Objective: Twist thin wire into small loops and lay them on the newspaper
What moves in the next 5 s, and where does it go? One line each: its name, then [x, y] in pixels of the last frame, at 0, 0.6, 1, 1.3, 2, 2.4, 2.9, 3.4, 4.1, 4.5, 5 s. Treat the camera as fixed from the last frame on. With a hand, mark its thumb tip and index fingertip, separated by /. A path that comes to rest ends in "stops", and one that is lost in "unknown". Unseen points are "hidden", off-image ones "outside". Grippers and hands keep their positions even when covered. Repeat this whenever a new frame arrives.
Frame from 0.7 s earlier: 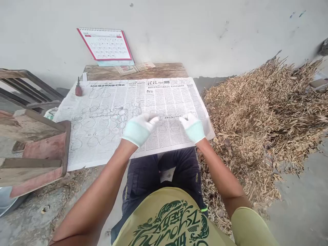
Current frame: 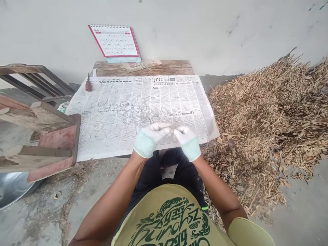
thin wire loop: [172, 133] [169, 138] [169, 141] [166, 142] [160, 151] [154, 162] [141, 165] [149, 168] [146, 162] [144, 158] [151, 159]
left hand: [173, 129]/[172, 126] [170, 132]/[168, 135] [167, 139]/[167, 140] [166, 138]/[167, 135] [165, 146]/[161, 151] [161, 158]/[156, 164] [148, 157]/[144, 164] [155, 161]/[149, 170] [148, 158]/[143, 170] [139, 151]/[136, 166] [146, 153]/[147, 158]
right hand: [174, 130]/[174, 135] [173, 133]/[174, 141] [173, 136]/[172, 143] [171, 138]/[168, 144] [168, 142]/[162, 142] [160, 154]/[163, 155] [168, 133]/[173, 135] [151, 157]/[164, 157] [155, 153]/[170, 150] [161, 148]/[168, 155] [158, 155]/[155, 159]

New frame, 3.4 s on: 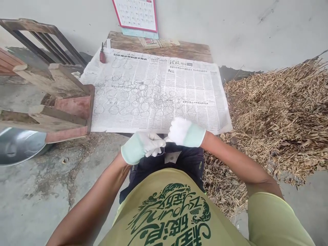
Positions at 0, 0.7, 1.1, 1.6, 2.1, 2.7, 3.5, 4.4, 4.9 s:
thin wire loop: [161, 148] [159, 143] [158, 139] [164, 141] [164, 141] [165, 144] [170, 152] [167, 152] [166, 148]
left hand: [168, 143]/[162, 151] [161, 139]/[156, 149] [155, 131]/[150, 145] [160, 134]/[160, 140] [158, 137]/[160, 146] [163, 139]/[164, 135] [170, 147]/[167, 155] [164, 148]/[164, 155] [163, 144]/[164, 147]
right hand: [164, 139]/[175, 142] [168, 136]/[181, 136] [174, 132]/[179, 140] [170, 138]/[166, 142] [173, 137]/[172, 143] [171, 138]/[175, 144] [170, 135]/[164, 139] [171, 129]/[168, 137] [170, 132]/[168, 139]

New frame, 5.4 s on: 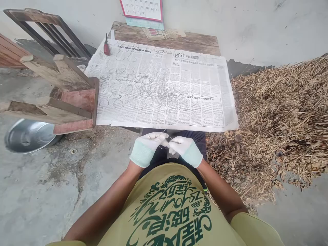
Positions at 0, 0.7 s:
thin wire loop: [167, 141] [171, 149]
left hand: [166, 135]/[167, 137] [170, 142]/[170, 147]
right hand: [170, 144]/[168, 148] [170, 128]/[167, 132]

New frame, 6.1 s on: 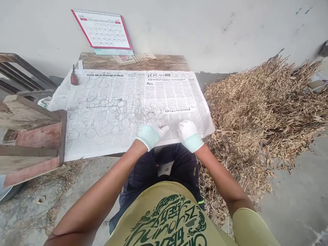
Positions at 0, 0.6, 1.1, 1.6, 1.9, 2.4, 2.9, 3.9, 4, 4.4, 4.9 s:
thin wire loop: hidden [174, 138] [171, 144] [163, 151] [160, 156] [154, 163] [144, 164] [150, 168] [151, 168] [147, 161] [147, 153]
left hand: [169, 128]/[167, 132] [172, 129]/[173, 131] [174, 138]/[174, 138] [169, 146]/[164, 153] [166, 151]/[164, 155] [158, 156]/[156, 161] [147, 156]/[147, 159] [153, 160]/[154, 165] [152, 159]/[154, 163] [143, 154]/[147, 158] [144, 148]/[148, 155]
right hand: [177, 129]/[177, 131] [178, 136]/[177, 138] [175, 141]/[174, 150] [169, 145]/[167, 143] [163, 150]/[164, 146] [162, 146]/[163, 139] [170, 134]/[173, 136] [148, 158]/[163, 152] [149, 156]/[164, 150] [159, 145]/[174, 143] [149, 155]/[151, 163]

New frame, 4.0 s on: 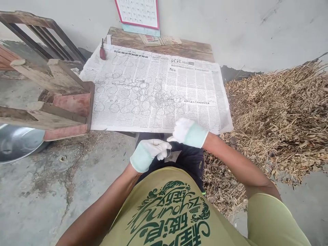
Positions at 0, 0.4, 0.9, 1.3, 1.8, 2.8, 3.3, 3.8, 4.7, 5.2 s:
thin wire loop: [166, 152] [162, 144] [165, 137] [168, 142] [169, 143] [168, 141] [171, 146] [172, 149] [169, 141] [170, 139]
left hand: [170, 143]/[169, 148] [162, 137]/[164, 142] [164, 132]/[165, 139] [163, 135]/[166, 140] [164, 140]/[167, 147] [166, 140]/[169, 142] [168, 143]/[170, 150] [169, 145]/[171, 149] [166, 141]/[168, 145] [169, 145]/[169, 154]
right hand: [166, 140]/[179, 138] [175, 132]/[189, 134] [166, 139]/[166, 147] [171, 138]/[173, 147] [171, 138]/[177, 144] [174, 144]/[176, 146] [168, 128]/[166, 132] [165, 137]/[164, 137] [173, 140]/[170, 145] [173, 142]/[168, 143]

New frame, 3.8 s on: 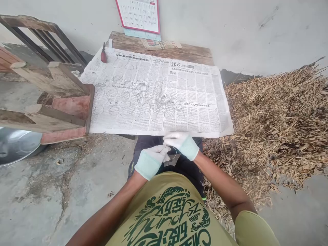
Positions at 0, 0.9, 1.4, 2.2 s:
thin wire loop: [172, 152] [168, 144] [170, 142] [170, 138]
left hand: [169, 148]/[171, 152] [166, 144]/[168, 148] [168, 148]/[169, 157] [169, 143]/[168, 144]
right hand: [165, 140]/[163, 140] [173, 143]/[170, 148] [173, 145]/[168, 146] [174, 139]/[170, 142]

